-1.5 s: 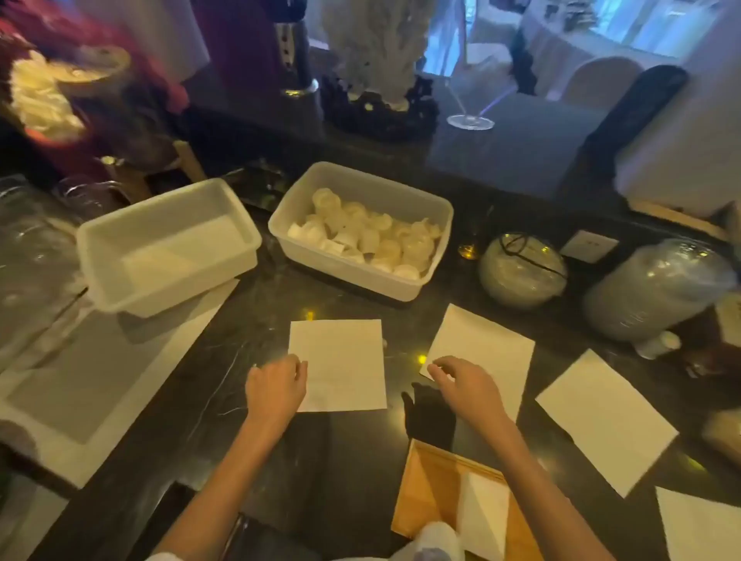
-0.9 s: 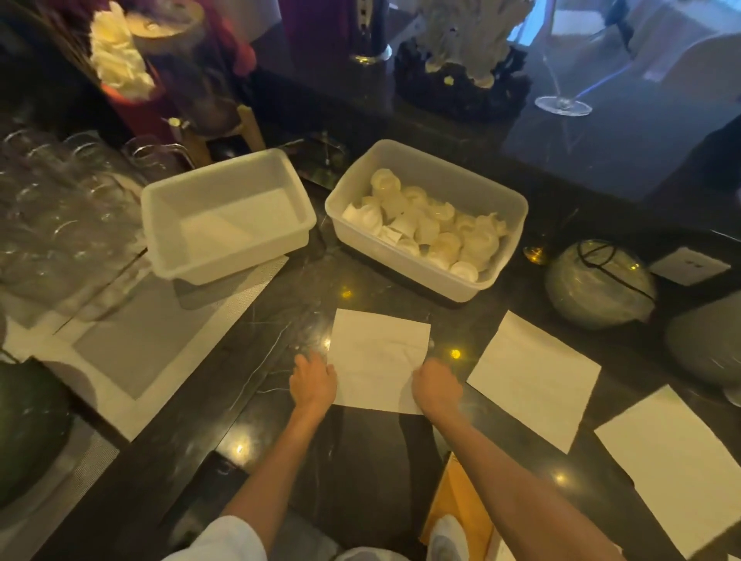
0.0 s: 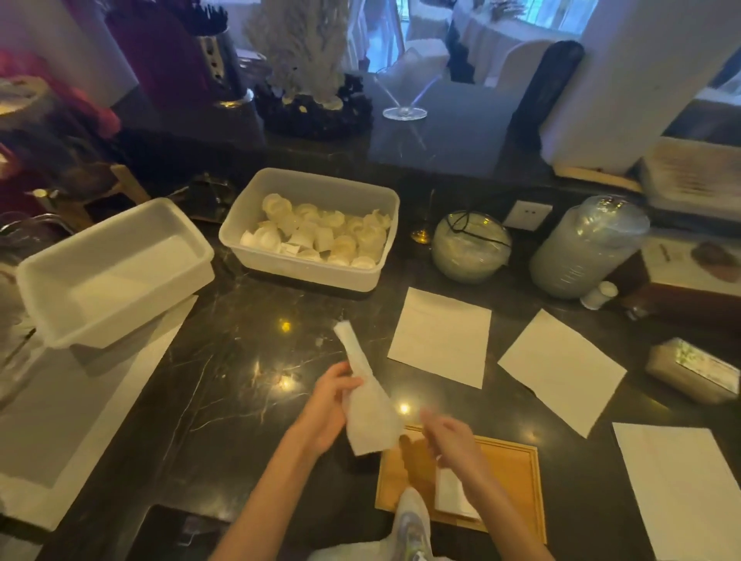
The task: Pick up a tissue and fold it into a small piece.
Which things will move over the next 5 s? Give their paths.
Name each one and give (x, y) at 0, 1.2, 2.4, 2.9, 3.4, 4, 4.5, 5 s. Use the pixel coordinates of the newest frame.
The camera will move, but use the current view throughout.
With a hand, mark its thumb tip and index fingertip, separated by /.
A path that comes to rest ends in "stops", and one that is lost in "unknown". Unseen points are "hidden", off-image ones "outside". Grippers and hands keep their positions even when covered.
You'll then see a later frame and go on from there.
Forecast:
white paper tissue: (367, 399) (485, 421) (532, 398) (555, 413) (533, 412) (566, 432) (560, 428) (574, 417)
left hand: (366, 385)/(365, 368) (432, 398)/(424, 347) (426, 354)/(456, 337) (528, 383)/(533, 374) (502, 387)/(503, 379) (527, 389)/(528, 382) (526, 383)/(529, 372) (528, 360)/(542, 357)
right hand: (423, 409)/(416, 435) (550, 419)/(537, 406) (607, 373)/(600, 371) (562, 347)/(547, 330) (584, 385)/(569, 390) (621, 399)/(613, 397) (608, 406)/(604, 399) (615, 400)/(620, 395)

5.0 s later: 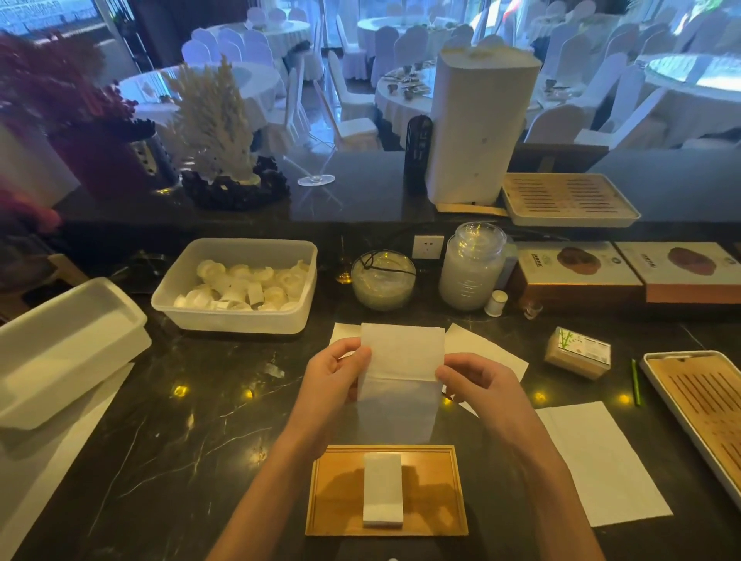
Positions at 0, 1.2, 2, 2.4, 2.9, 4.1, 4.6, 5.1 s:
white paper tissue: (401, 382) (412, 361) (412, 354) (407, 343) (410, 349) (386, 429) (382, 485) (381, 482)
left hand: (365, 345)/(376, 341) (382, 336)/(389, 320) (385, 333)/(383, 311) (380, 329)/(377, 304) (372, 325)/(376, 307) (370, 423)/(383, 427) (370, 481)/(365, 481) (375, 491)/(373, 466)
right hand: (437, 365)/(437, 360) (441, 342)/(438, 326) (451, 296)/(444, 283) (430, 332)/(428, 323) (434, 336)/(428, 329) (404, 427)/(405, 407) (402, 484)/(403, 474) (397, 481)/(404, 472)

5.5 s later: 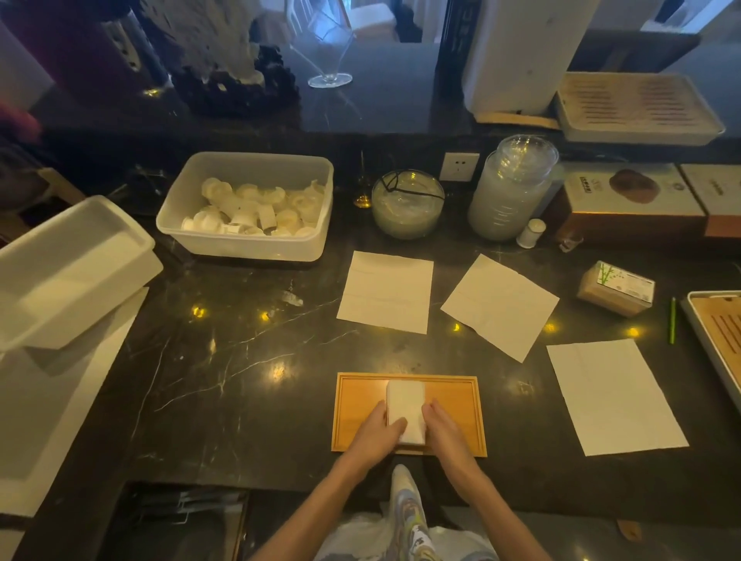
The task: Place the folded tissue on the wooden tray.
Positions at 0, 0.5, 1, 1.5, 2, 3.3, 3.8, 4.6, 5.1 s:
white paper tissue: (387, 291) (387, 286) (390, 298) (370, 300) (384, 309) (444, 307) (395, 300) (395, 277) (387, 278)
left hand: (404, 418)/(399, 398) (353, 302)/(334, 303) (349, 286)/(372, 298) (366, 275)/(369, 260) (325, 282)/(333, 268) (395, 291)/(407, 246) (385, 257)/(389, 244) (365, 239)/(379, 229) (357, 236)/(368, 223)
right hand: (423, 409)/(431, 400) (422, 311)/(426, 321) (392, 330)/(389, 334) (437, 316)/(431, 309) (431, 292)/(427, 287) (433, 275)/(410, 238) (438, 256)/(421, 261) (438, 256)/(421, 256) (431, 282)/(421, 271)

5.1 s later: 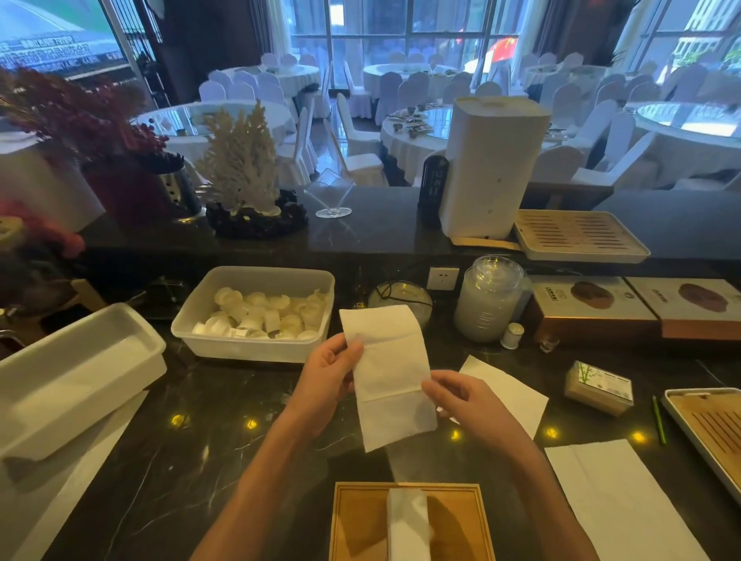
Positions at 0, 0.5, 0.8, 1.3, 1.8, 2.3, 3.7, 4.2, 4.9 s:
white paper tissue: (389, 376) (404, 390) (411, 386) (414, 390) (402, 381) (417, 383) (415, 521) stops
left hand: (363, 340)/(371, 329) (372, 361)/(382, 347) (370, 343)/(382, 332) (389, 372)/(389, 345) (380, 363)/(387, 347) (393, 363)/(398, 348) (400, 512)/(395, 506) (392, 507)/(384, 503) (409, 528)/(390, 499)
right hand: (426, 379)/(417, 370) (428, 362)/(424, 348) (440, 349)/(433, 353) (450, 327)/(436, 318) (422, 368)/(414, 353) (429, 370)/(424, 363) (430, 522)/(432, 506) (430, 526)/(429, 503) (421, 517)/(430, 501)

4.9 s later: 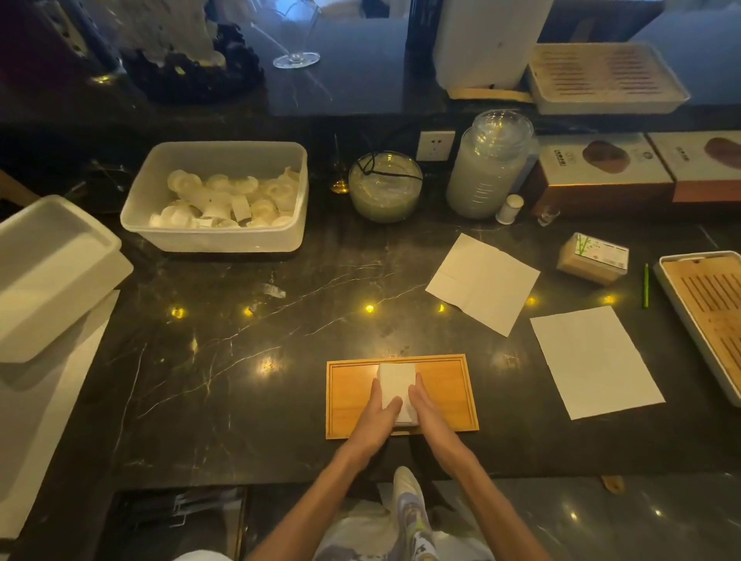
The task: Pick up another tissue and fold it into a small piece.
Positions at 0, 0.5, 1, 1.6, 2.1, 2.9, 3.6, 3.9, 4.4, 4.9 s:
white paper tissue: (595, 361) (595, 361) (600, 361) (615, 364) (555, 361) (682, 346) (706, 356) (681, 352) (709, 363) (674, 357)
left hand: (399, 396)/(381, 372) (422, 361)/(415, 350) (561, 359)/(541, 362) (584, 349)/(584, 349) (572, 344)/(555, 320) (599, 320)/(615, 311) (635, 311)/(606, 284) (630, 310)/(651, 289) (639, 267)/(644, 265) (647, 317)/(657, 321)
right hand: (410, 386)/(418, 372) (487, 371)/(478, 364) (656, 368)/(658, 365) (656, 371)/(658, 367) (575, 356)/(548, 362) outside/(740, 326) outside outside (718, 337)/(712, 330) (698, 337)/(688, 329)

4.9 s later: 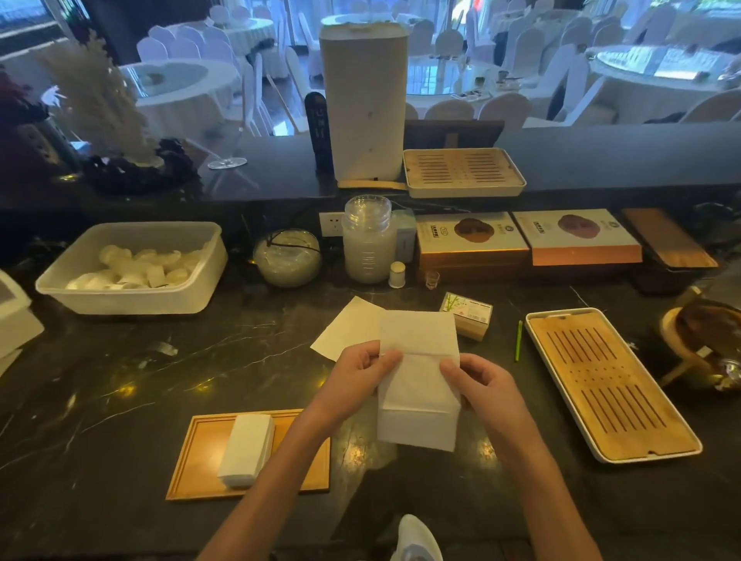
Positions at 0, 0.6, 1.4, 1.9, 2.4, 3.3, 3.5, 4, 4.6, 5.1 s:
white paper tissue: (418, 379) (421, 375) (430, 375) (425, 365) (437, 366) (399, 360) (359, 378) (254, 446) (245, 445) (245, 443)
left hand: (397, 344)/(411, 349) (400, 346)/(402, 323) (393, 323)/(408, 331) (407, 348)/(406, 325) (414, 360)/(419, 339) (379, 349)/(385, 335) (342, 371)/(348, 355) (244, 434)/(248, 446) (232, 434)/(228, 429) (239, 446)/(245, 435)
right hand: (443, 362)/(438, 355) (448, 344)/(443, 333) (462, 337)/(453, 339) (455, 337)/(448, 326) (457, 351)/(454, 333) (427, 337)/(416, 313) (382, 356)/(385, 321) (271, 452)/(276, 438) (258, 442)/(277, 427) (252, 436)/(276, 434)

